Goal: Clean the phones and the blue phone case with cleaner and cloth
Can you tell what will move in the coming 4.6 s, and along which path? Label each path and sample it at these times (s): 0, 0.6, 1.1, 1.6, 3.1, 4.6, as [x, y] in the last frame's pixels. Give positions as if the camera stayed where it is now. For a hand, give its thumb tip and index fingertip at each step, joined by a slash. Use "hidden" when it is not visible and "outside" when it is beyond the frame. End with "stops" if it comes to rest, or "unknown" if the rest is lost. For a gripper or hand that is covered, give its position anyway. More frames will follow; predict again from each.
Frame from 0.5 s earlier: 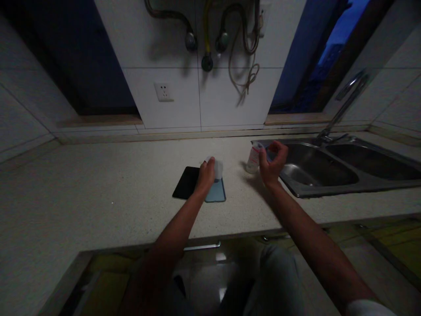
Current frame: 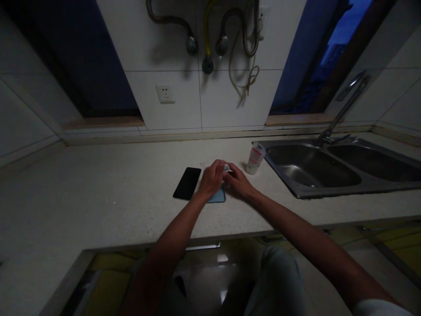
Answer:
small white cleaning wipe: [226, 170] [232, 175] [232, 178] [230, 174] [220, 177] [218, 180]
left hand: [223, 162]/[227, 167] [212, 174]/[208, 169] [215, 173]/[213, 170] [213, 163]/[221, 168] [209, 162]/[225, 167] [208, 160]/[222, 165]
right hand: [222, 173]/[218, 168] [235, 161]/[237, 168] [230, 162]/[235, 170] [233, 163]/[233, 167] [218, 192]/[210, 185] [220, 187]/[214, 181]

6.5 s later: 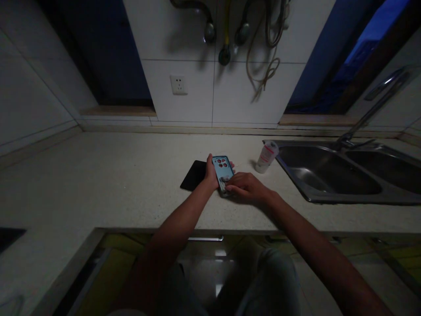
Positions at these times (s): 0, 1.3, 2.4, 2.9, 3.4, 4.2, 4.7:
light blue cartoon phone case: [224, 175] [222, 174] [222, 177] [228, 180] [230, 179] [232, 183] [226, 178]
small white cleaning wipe: hidden [222, 188] [236, 170] [232, 166] [245, 163] [226, 164] [226, 172]
left hand: [211, 156]/[228, 158] [211, 155]/[226, 160] [223, 151]/[224, 161] [226, 157]/[226, 158] [226, 156]/[234, 159] [223, 154]/[236, 161] [213, 154]/[233, 163]

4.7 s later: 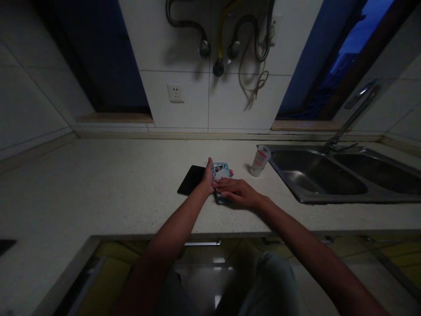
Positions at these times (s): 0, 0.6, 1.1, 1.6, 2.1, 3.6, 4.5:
light blue cartoon phone case: [222, 182] [220, 180] [217, 177] [217, 177] [224, 183] [230, 191] [224, 183]
small white cleaning wipe: [222, 176] [219, 187] [219, 187] [221, 185] [232, 171] [229, 170] [228, 173]
left hand: [209, 159]/[229, 167] [210, 158]/[227, 165] [206, 158]/[221, 162] [204, 159]/[218, 161] [217, 158]/[230, 165] [222, 160]/[237, 169] [212, 159]/[228, 164]
right hand: [222, 196]/[214, 193] [223, 187]/[218, 181] [222, 203]/[218, 194] [225, 195]/[223, 195] [230, 174]/[230, 176] [232, 172]/[229, 171] [232, 176]/[230, 177]

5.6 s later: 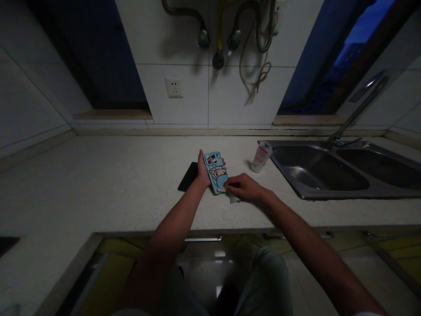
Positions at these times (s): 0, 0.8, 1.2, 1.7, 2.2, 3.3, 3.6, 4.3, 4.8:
light blue cartoon phone case: [216, 172] [226, 173] [229, 177] [236, 186] stops
white smartphone with black screen: [189, 176] [189, 176] [189, 176] [189, 176] [196, 178] [215, 178] [216, 176] [213, 174] [208, 171]
small white cleaning wipe: [233, 196] [235, 183] [245, 169] [238, 171] [237, 173] [231, 174] [235, 167] [205, 164] [208, 170]
left hand: [202, 151]/[220, 155] [220, 153]/[219, 153] [227, 163]/[220, 158] [231, 173]/[230, 169] [206, 173]/[193, 166] [209, 159]/[219, 165] [209, 158]/[221, 164] [200, 155]/[216, 159] [196, 156]/[210, 159]
right hand: [227, 189]/[225, 191] [230, 175]/[227, 175] [251, 156]/[253, 151] [239, 165]/[241, 157] [239, 167]/[239, 160] [232, 169]/[230, 165] [236, 160]/[235, 157] [208, 177]/[201, 175] [212, 174]/[207, 173]

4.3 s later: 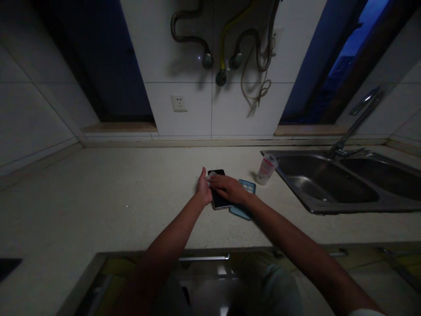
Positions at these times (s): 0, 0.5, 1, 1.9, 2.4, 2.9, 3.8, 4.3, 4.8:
white smartphone with black screen: [220, 189] [214, 186] [225, 195] [223, 195] [221, 190] [219, 189] [206, 188] [208, 191] [200, 189]
small white cleaning wipe: [211, 177] [214, 184] [230, 170] [228, 172] [221, 167] [218, 165] [209, 182] [214, 178] [196, 194]
left hand: [206, 168]/[221, 172] [202, 169]/[216, 172] [212, 170]/[231, 177] [210, 168]/[226, 174] [222, 170]/[222, 171] [218, 169]/[223, 173] [199, 167]/[213, 166] [203, 168]/[212, 170] [190, 168]/[197, 172]
right hand: [215, 191]/[207, 189] [218, 188]/[213, 187] [231, 167]/[229, 167] [227, 172]/[226, 172] [223, 172]/[220, 166] [220, 176]/[217, 164] [213, 189]/[207, 184] [213, 186]/[209, 176] [207, 214]/[195, 200]

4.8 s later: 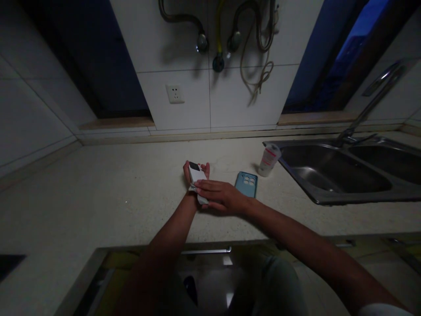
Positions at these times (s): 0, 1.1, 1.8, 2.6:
white smartphone with black screen: [199, 183] [210, 170] [213, 175] [219, 182]
small white cleaning wipe: [194, 187] [217, 186] [225, 173] [211, 183]
left hand: [188, 161]/[195, 165] [195, 155]/[205, 154] [198, 158]/[210, 161] [204, 160]/[220, 166]
right hand: [205, 208]/[193, 193] [214, 183]/[216, 180] [223, 170]/[223, 169] [216, 190]/[215, 191]

